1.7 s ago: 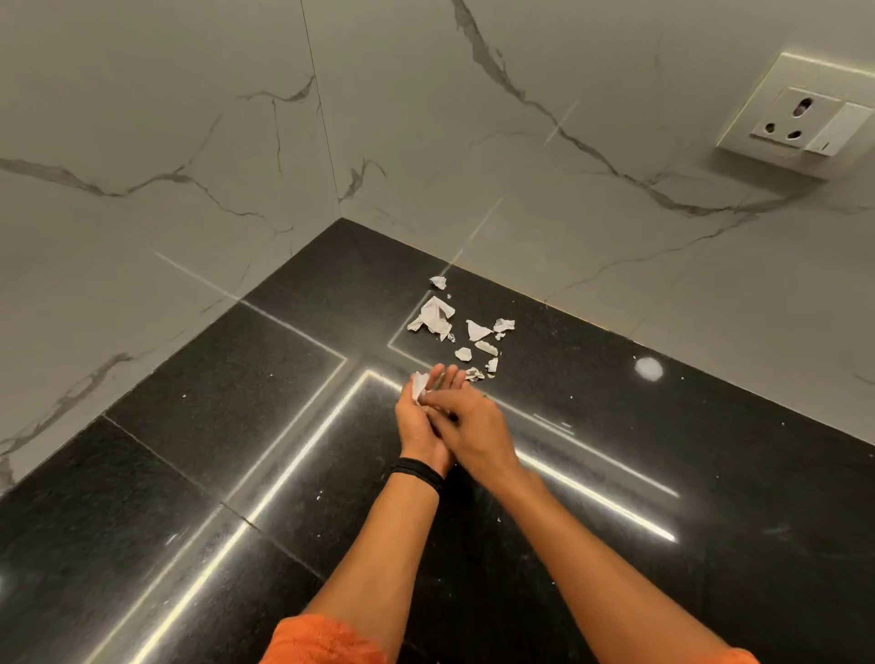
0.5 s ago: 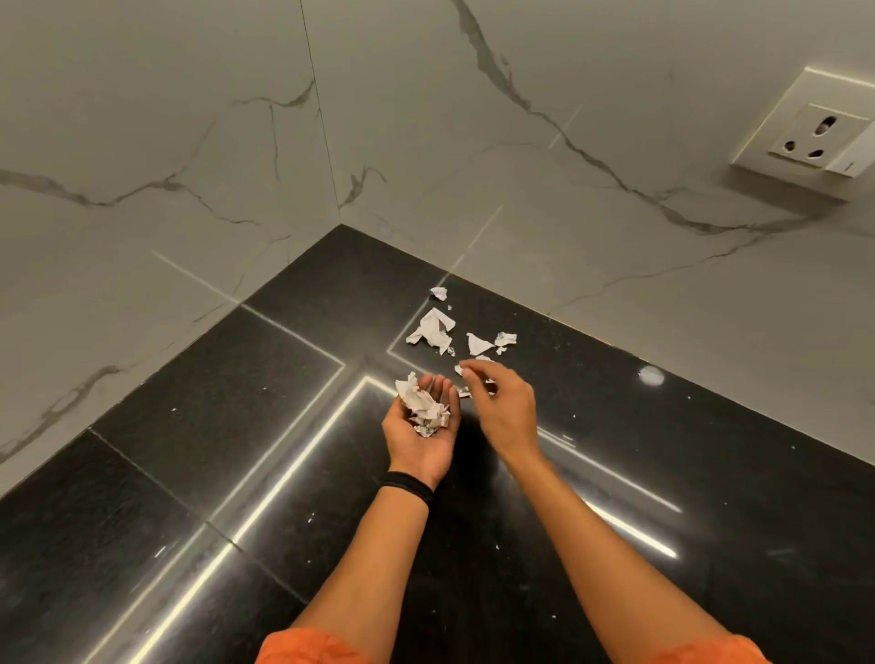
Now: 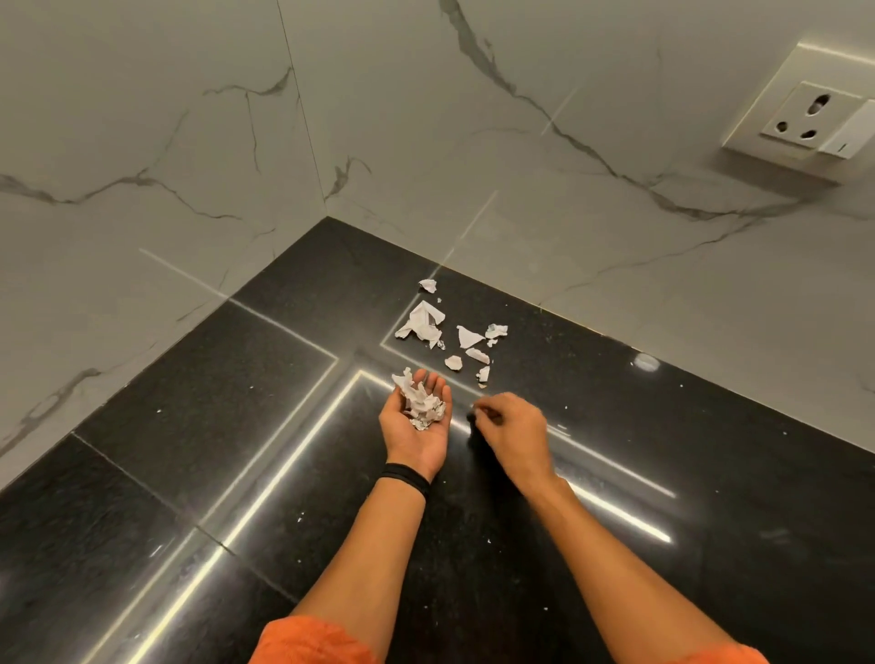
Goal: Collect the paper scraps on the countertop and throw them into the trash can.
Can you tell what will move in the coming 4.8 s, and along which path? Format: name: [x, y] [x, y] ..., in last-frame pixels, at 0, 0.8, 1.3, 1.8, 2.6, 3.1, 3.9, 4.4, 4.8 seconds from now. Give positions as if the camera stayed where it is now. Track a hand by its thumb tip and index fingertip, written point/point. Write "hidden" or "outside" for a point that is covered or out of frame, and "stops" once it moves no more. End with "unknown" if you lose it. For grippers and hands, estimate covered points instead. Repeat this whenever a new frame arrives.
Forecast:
bunch of white paper scraps: [420, 400] [421, 394] [427, 391] [411, 379] [432, 374] [432, 379] [412, 370] [412, 381] [382, 380]
triangular white paper scrap: [468, 337] [468, 337] [468, 337] [468, 337] [468, 337] [468, 337] [444, 349] [422, 373] hidden
crumpled white paper scrap: [495, 331] [495, 331] [495, 331] [495, 331] [491, 335] [489, 385] hidden hidden hidden
left hand: [411, 384]/[428, 373] [407, 381]/[421, 363] [421, 378]/[436, 364] [395, 363]/[410, 348] [415, 359]/[433, 341] [416, 362]/[434, 347] [395, 352]/[411, 334] [399, 360]/[416, 350] [361, 363]/[379, 344]
right hand: [479, 410]/[474, 404] [478, 411]/[467, 399] [433, 385]/[428, 370] [452, 363]/[450, 362] [483, 338]/[481, 320] [499, 383]/[489, 377] [453, 360]/[442, 351] [422, 377]/[419, 369] [432, 367]/[423, 358]

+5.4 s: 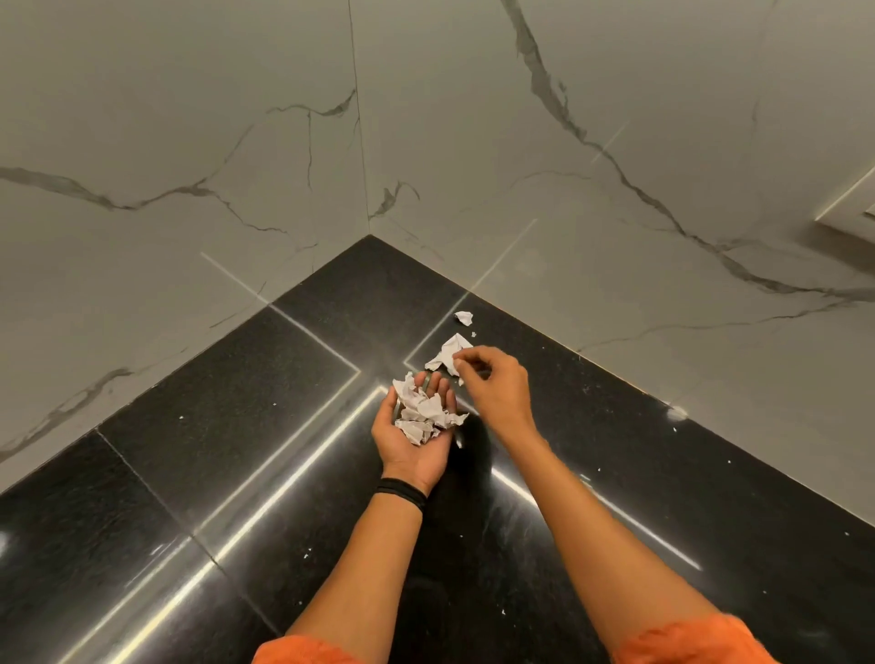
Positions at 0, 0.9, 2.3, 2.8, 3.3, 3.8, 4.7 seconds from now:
bunch of white paper scraps: [425, 411] [443, 419] [440, 410] [425, 385] [436, 418] [456, 431] [443, 425]
large white paper scrap: [450, 353] [464, 391] hidden hidden hidden hidden hidden
small white paper scrap: [463, 318] [463, 318] [463, 318] [456, 323] [491, 383] hidden hidden
left hand: [405, 386]/[429, 374] [426, 390]/[446, 385] [422, 384]/[445, 376] [403, 364]/[425, 353] [413, 392]/[433, 381] [434, 406]/[455, 392] [422, 403]/[443, 392]
right hand: [460, 362]/[454, 358] [464, 393]/[456, 372] [438, 390]/[443, 372] [473, 341]/[454, 319] [497, 389]/[493, 378] [485, 413]/[479, 403] [498, 400]/[493, 389]

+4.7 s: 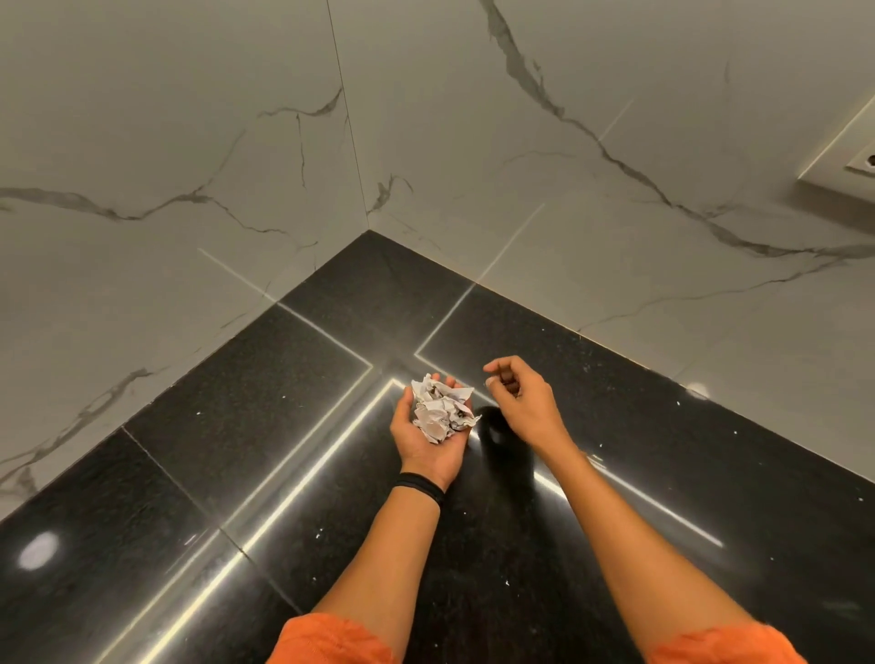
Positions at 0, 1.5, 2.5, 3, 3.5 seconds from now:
bunch of white paper scraps: [442, 408] outside outside outside outside
left hand: [419, 387]/[442, 377] [392, 625]/[434, 658] outside outside outside
right hand: [493, 380]/[488, 370] [388, 663]/[392, 626] outside outside outside

